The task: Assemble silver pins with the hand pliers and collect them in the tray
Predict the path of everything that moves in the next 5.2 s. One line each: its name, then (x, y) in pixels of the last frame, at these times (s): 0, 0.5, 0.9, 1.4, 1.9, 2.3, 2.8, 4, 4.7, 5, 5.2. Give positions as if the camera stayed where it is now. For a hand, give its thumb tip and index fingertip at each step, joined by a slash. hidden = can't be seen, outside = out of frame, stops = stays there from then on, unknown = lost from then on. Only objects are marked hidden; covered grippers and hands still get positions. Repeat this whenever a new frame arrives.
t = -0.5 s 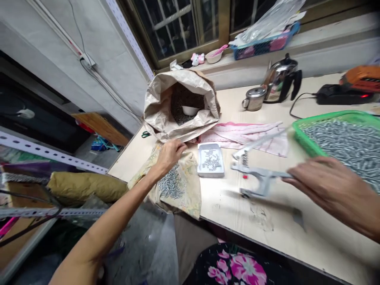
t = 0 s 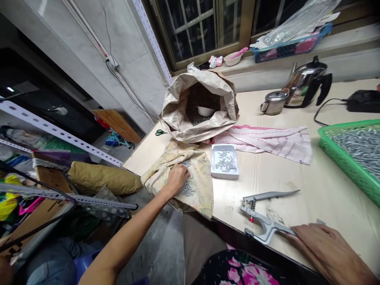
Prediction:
silver hand pliers: (267, 222) (256, 217) (255, 216) (258, 201) (262, 204) (260, 207) (261, 210) (268, 172) (238, 148) (232, 150) (246, 152)
small silver pin: hidden hidden hidden (241, 206) (248, 209) (248, 215) (248, 219) hidden hidden hidden hidden
left hand: (188, 174)/(187, 174) (186, 170)/(189, 172) (193, 173)/(193, 172) (245, 208)/(238, 207) (255, 210)/(244, 211) (254, 217)/(246, 220) (256, 222)/(248, 222) (261, 172)/(265, 155) (240, 155)/(241, 140) (236, 152)/(232, 127) unknown
right hand: (293, 239)/(291, 240) (278, 235)/(276, 233) (276, 226)/(275, 223) (276, 211)/(277, 211) (287, 213)/(280, 214) (283, 213)/(279, 216) (275, 224)/(268, 184) (282, 167)/(275, 159) (248, 147)/(243, 143) (251, 150)/(249, 152) (266, 156)/(267, 157)

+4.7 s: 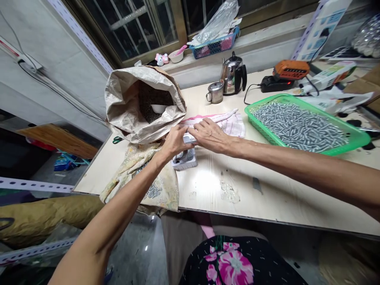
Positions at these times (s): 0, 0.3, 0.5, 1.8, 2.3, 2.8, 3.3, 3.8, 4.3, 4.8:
silver hand pliers: (189, 139) (184, 142) (192, 141) (222, 185) (221, 185) (222, 186) stops
left hand: (193, 145)/(191, 131) (187, 143)/(181, 121) unknown
right hand: (195, 136)/(192, 133) (197, 138)/(198, 140) (206, 140)/(209, 141) (236, 188)/(240, 191) (236, 188)/(239, 190) (243, 188)/(238, 191) (237, 188)/(238, 191) (238, 190)/(235, 194) (233, 193)/(232, 184) (237, 194)/(232, 175)

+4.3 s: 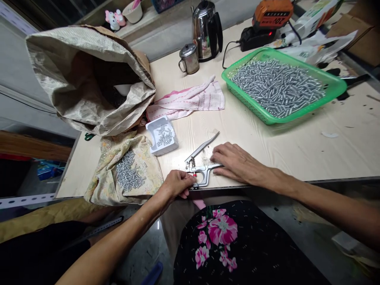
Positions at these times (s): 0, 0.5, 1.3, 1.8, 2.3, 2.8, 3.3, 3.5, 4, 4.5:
silver hand pliers: (204, 166) (204, 167) (160, 143) (155, 131) (161, 129) (203, 151) (207, 170) stops
small silver pin: hidden hidden hidden hidden hidden hidden hidden hidden (176, 175) (194, 179)
left hand: (199, 179)/(194, 185) (196, 179)/(195, 184) (179, 136)/(177, 121) (163, 111)/(167, 114) (164, 119)/(176, 115) (145, 167)/(147, 169) (143, 166)/(145, 168) (145, 165)/(148, 167) (175, 177)/(175, 173) (195, 178)/(193, 181)
right hand: (214, 169)/(213, 160) (218, 169)/(212, 151) (178, 151)/(172, 134) (173, 130)/(178, 130) (182, 110)/(187, 113) (224, 129)/(220, 128) (222, 149)/(219, 148) stops

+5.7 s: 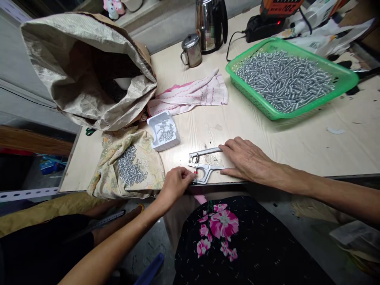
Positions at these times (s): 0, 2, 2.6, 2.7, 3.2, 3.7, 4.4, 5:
silver hand pliers: (207, 165) (164, 125) (165, 125) (181, 127) (204, 158) (201, 160) (203, 160) (205, 161)
left hand: (197, 175)/(193, 178) (165, 110)/(170, 107) (137, 113)/(141, 119) (134, 139)/(135, 143) (131, 161)/(133, 163) (189, 170)/(188, 174) (199, 169)/(193, 175) (199, 170)/(194, 176)
right hand: (221, 169)/(222, 153) (176, 120)/(179, 118) (182, 121)/(193, 123) (199, 127)/(208, 129) (220, 159)/(227, 161) (222, 157)/(224, 159) (223, 156)/(226, 160) (216, 153)/(213, 150)

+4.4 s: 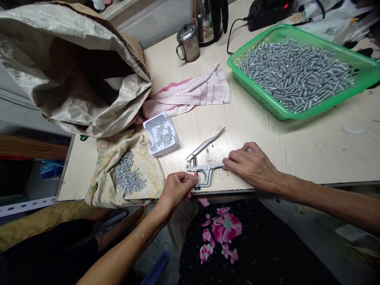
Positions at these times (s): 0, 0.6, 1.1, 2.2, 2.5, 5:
silver hand pliers: (206, 166) (208, 168) (207, 169) (204, 167) (204, 167) (216, 159)
small silver pin: (197, 180) (197, 182) (202, 187) (198, 181) (198, 181) hidden
left hand: (201, 177)/(195, 183) (202, 178)/(197, 183) (203, 192)/(207, 191) (204, 178)/(196, 185) (203, 178)/(197, 185) (226, 165)/(215, 161)
right hand: (228, 162)/(230, 166) (219, 160)/(216, 155) (207, 142)/(211, 142) (203, 138)/(206, 140) (203, 138)/(206, 141) unknown

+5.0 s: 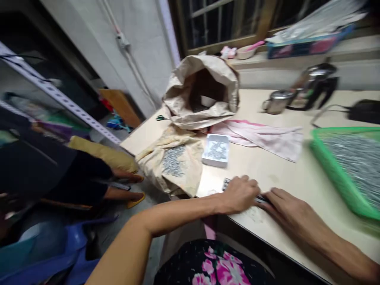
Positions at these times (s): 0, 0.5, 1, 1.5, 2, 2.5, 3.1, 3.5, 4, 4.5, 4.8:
silver hand pliers: (259, 198) (230, 150) (226, 137) (255, 171) (248, 200) stops
small silver pin: hidden hidden hidden hidden hidden (236, 197) (235, 202) (237, 201) (234, 207) stops
left hand: (269, 210)/(256, 200) (246, 145)/(249, 149) (241, 121)/(246, 118) (201, 138)/(199, 142) (185, 157)/(184, 161) (235, 197)/(234, 199) (239, 202)/(230, 205) (243, 203)/(228, 206) (241, 207)/(231, 210) (234, 206)/(229, 210) (238, 205)/(232, 204)

